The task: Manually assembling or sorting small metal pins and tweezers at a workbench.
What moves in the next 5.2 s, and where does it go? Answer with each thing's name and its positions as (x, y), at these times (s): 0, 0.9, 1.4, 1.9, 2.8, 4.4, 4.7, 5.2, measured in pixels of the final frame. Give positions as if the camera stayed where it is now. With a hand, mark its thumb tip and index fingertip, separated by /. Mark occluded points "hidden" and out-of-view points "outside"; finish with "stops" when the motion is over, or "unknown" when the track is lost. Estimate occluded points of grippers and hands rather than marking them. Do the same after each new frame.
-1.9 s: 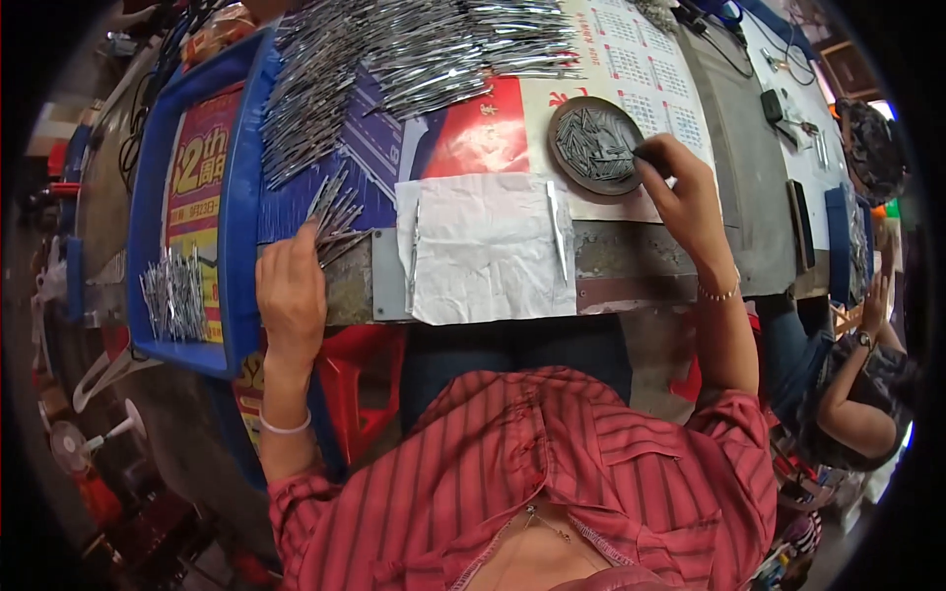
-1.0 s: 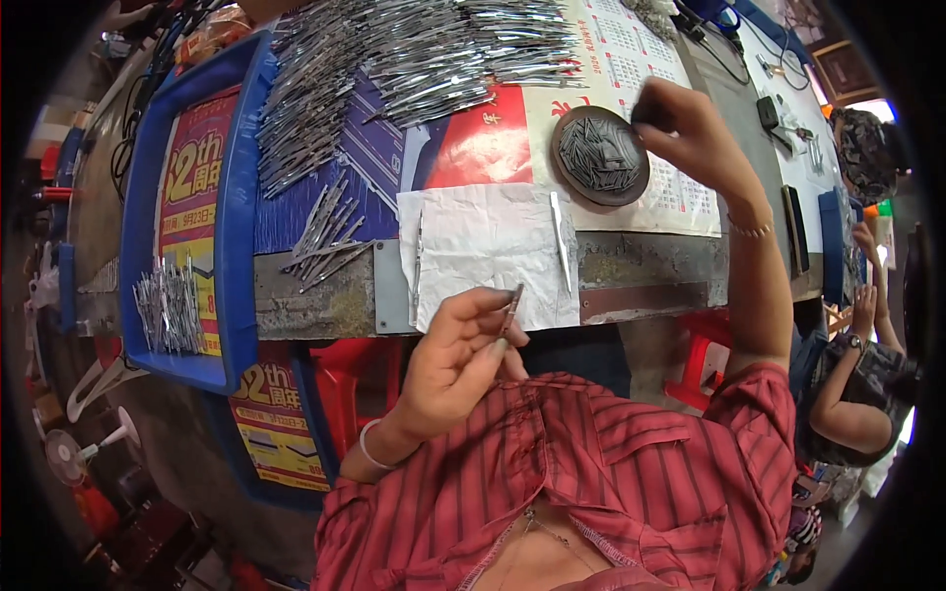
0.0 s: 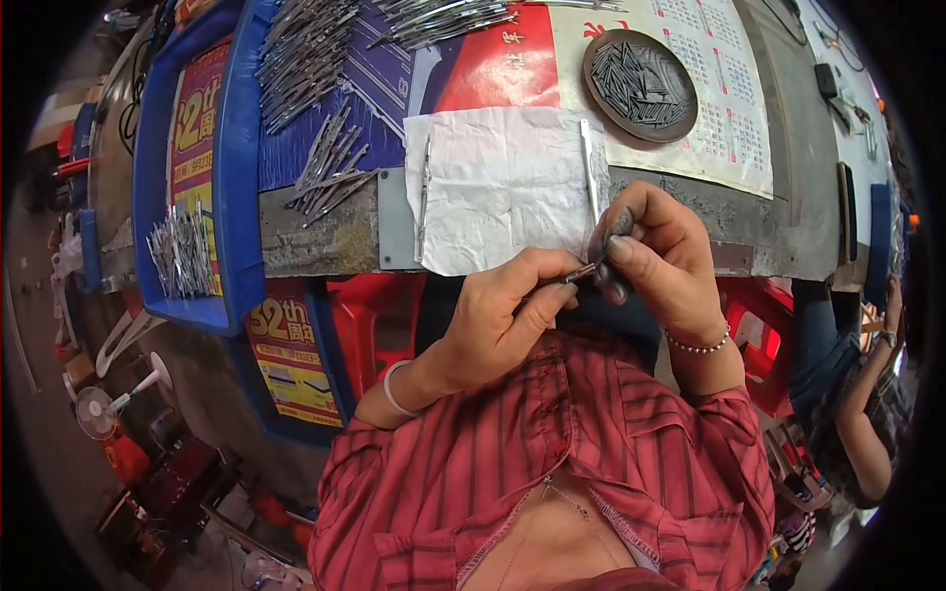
slim silver metal tool: (576, 275) (576, 280) (590, 259) outside hidden hidden hidden hidden
slim silver metal tool: hidden hidden hidden hidden hidden (513, 299) (523, 295) (545, 291)
left hand: (561, 288)/(573, 269) (557, 296)/(560, 270) (570, 277)/(578, 251) outside outside (497, 311)/(506, 288) (513, 310)/(526, 288) (536, 304)/(552, 282)
right hand: (615, 241)/(613, 236) (602, 264)/(602, 260) (619, 240)/(614, 236) (676, 227)/(685, 221) (692, 215)/(694, 209) (659, 83)/(666, 72) stops

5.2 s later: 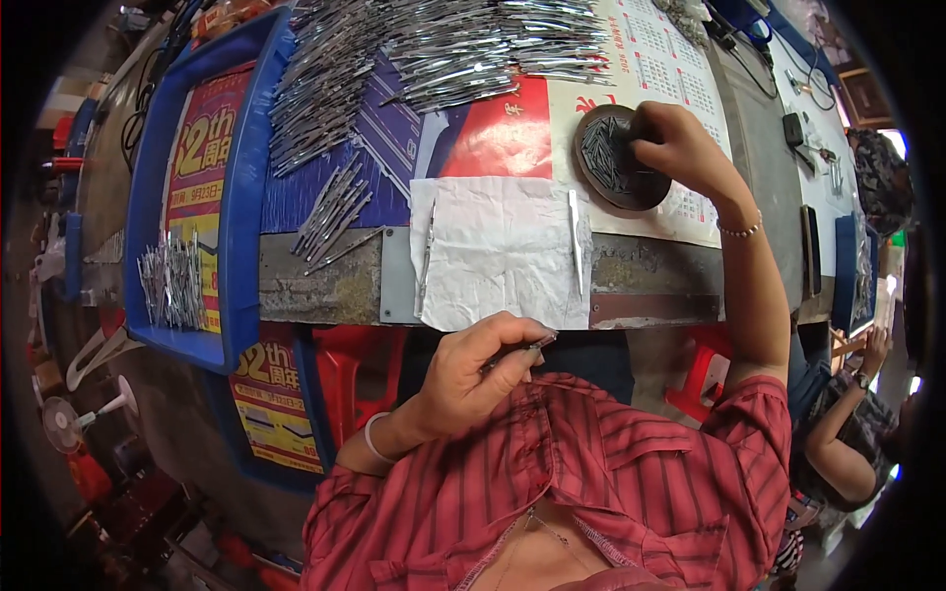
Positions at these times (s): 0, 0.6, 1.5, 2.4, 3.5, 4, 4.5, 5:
slim silver metal tool: (535, 344) (547, 323) (544, 331) (554, 328) (583, 302) (591, 292) (583, 283) (585, 79)
left hand: (527, 356)/(541, 336) (541, 337)/(549, 319) (538, 343)/(540, 324) (537, 347)/(538, 329) (589, 314)/(583, 293) (598, 306)/(594, 289) (562, 296)/(573, 280) (578, 88)/(581, 76)
right hand: (641, 149)/(640, 138) (586, 297)/(583, 290) (574, 311)/(577, 302) (573, 317)/(572, 314) (593, 285)/(594, 293) (598, 283)/(600, 283) (644, 290)/(647, 272) (659, 277)/(666, 275)

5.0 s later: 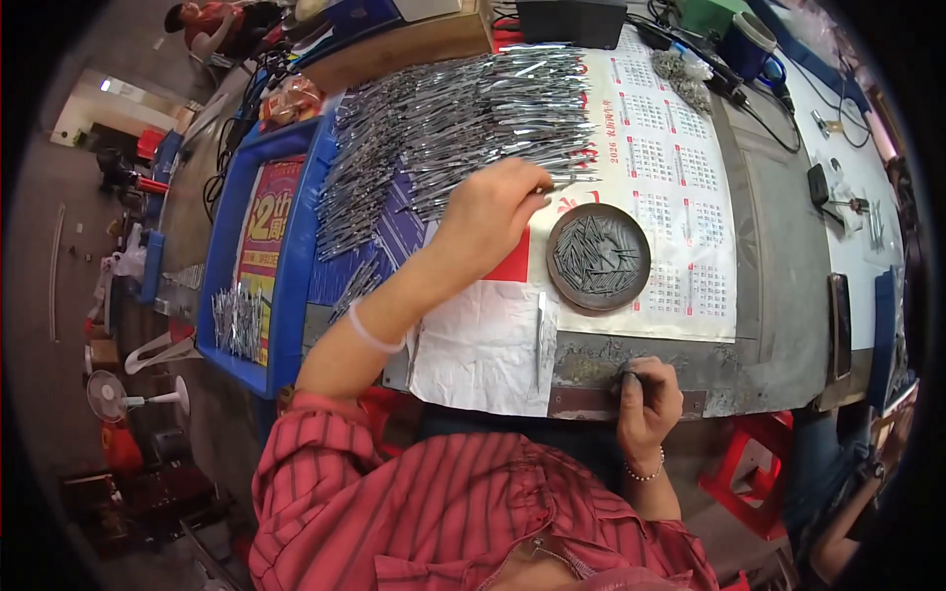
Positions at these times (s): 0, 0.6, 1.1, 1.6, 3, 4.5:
slim silver metal tool: hidden hidden (362, 328) (358, 363) (485, 422) (475, 421)
left hand: (543, 198)/(546, 186) (441, 188)/(440, 172) (371, 326)/(367, 315) (363, 366)/(361, 359) (491, 431)/(495, 419) (484, 426)/(487, 418)
right hand: (627, 375)/(634, 373) (638, 374)/(640, 369) (651, 365)/(652, 361) (645, 267)/(644, 255) (531, 423)/(521, 404) (508, 426)/(528, 393)

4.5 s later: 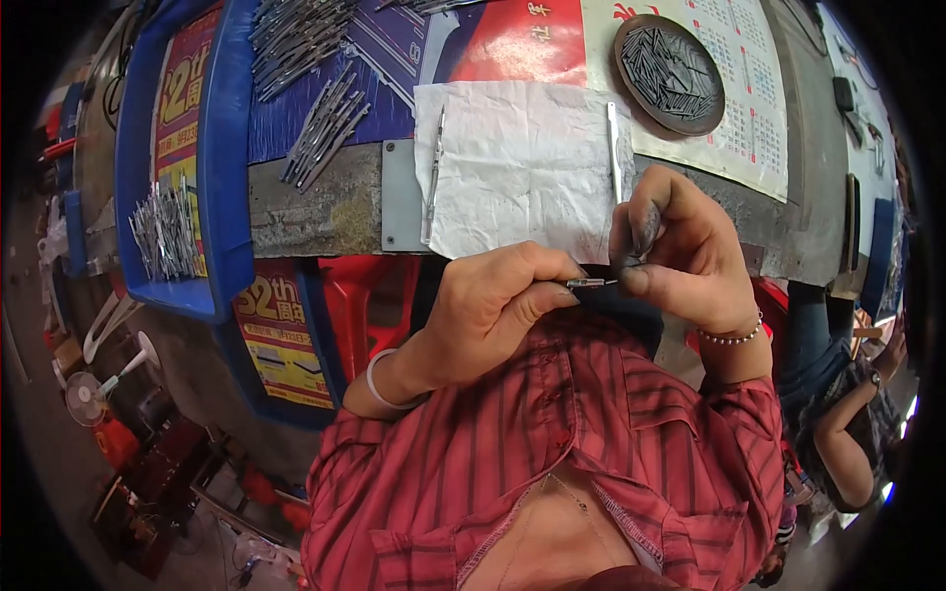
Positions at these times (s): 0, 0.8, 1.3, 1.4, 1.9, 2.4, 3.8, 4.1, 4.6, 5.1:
slim silver metal tool: (582, 282) (581, 304) (584, 291) (584, 283) (588, 284) (598, 273) hidden hidden hidden hidden
left hand: (563, 288)/(566, 275) (564, 315)/(568, 294) (561, 308)/(559, 279) (561, 305)/(558, 274) (561, 301)/(567, 278) (570, 289)/(576, 268) (429, 63)/(435, 43) (269, 204)/(264, 189) (304, 118)/(308, 106) (293, 117)/(297, 86)
right hand: (631, 285)/(645, 235) (620, 307)/(634, 268) (614, 292)/(619, 266) (619, 283)/(621, 266) (608, 281)/(613, 275) (617, 269)/(621, 267) (736, 124)/(742, 110) (707, 69)/(701, 63) (719, 79)/(719, 68) (682, 183)/(681, 160)

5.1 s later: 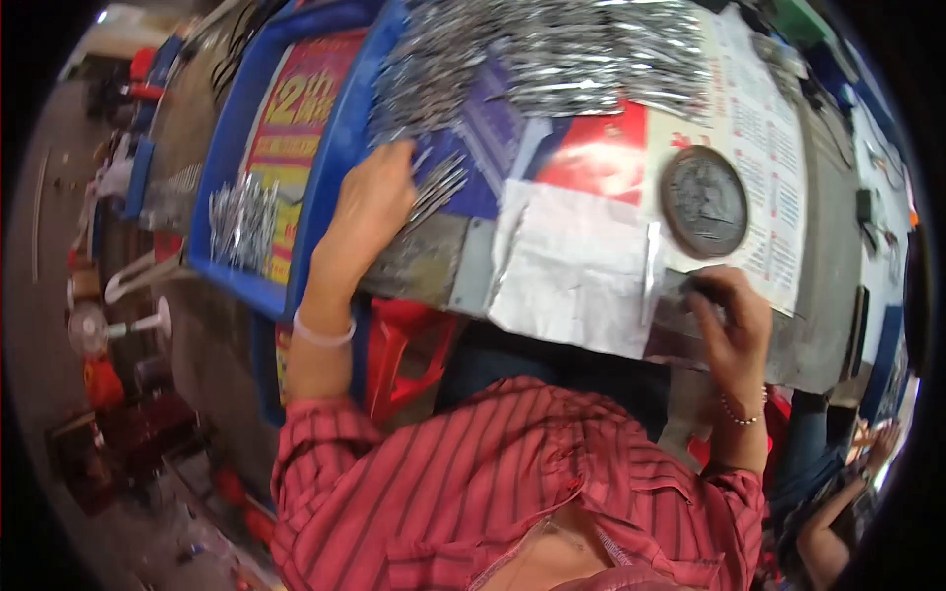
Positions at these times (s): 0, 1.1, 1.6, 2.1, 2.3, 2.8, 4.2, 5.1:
slim silver metal tool: (418, 160) (575, 352) (581, 362) (582, 371) (592, 359) (597, 353) (633, 40) outside
left hand: (397, 173)/(407, 147) (570, 361)/(577, 346) (567, 365)/(571, 352) (569, 376)/(572, 361) (573, 367)/(576, 355) (575, 368)/(575, 354) (628, 46)/(623, 37) outside
right hand: (696, 298)/(698, 280) (617, 364)/(628, 333) (612, 366)/(621, 339) (608, 373)/(614, 353) (624, 357)/(620, 349) (621, 350)/(621, 345) (716, 332)/(726, 330) (704, 341)/(717, 339)

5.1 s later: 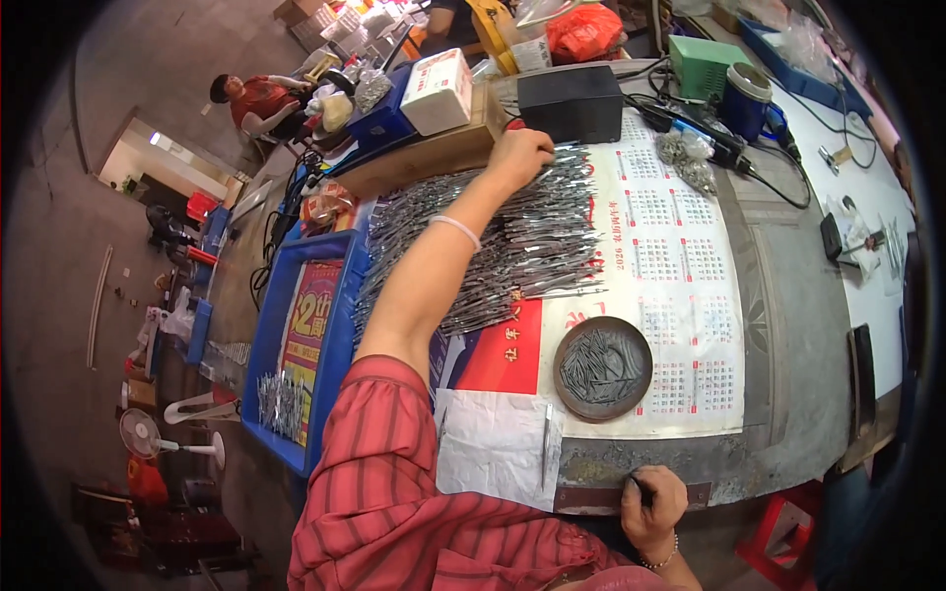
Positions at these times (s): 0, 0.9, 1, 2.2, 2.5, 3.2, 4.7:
slim silver metal tool: hidden hidden hidden hidden (393, 444) (472, 511) (478, 501)
left hand: (550, 158)/(550, 151) (376, 394)/(376, 381) (379, 391)/(380, 379) (357, 374)/(350, 355) (389, 435)/(381, 407) (469, 516)/(473, 512) (480, 504)/(480, 499)
right hand: (629, 483)/(638, 480) (659, 455)/(661, 455) (660, 456)/(661, 455) (613, 459)/(626, 454) (609, 454)/(621, 448) (617, 367)/(612, 350) (547, 472)/(548, 461)

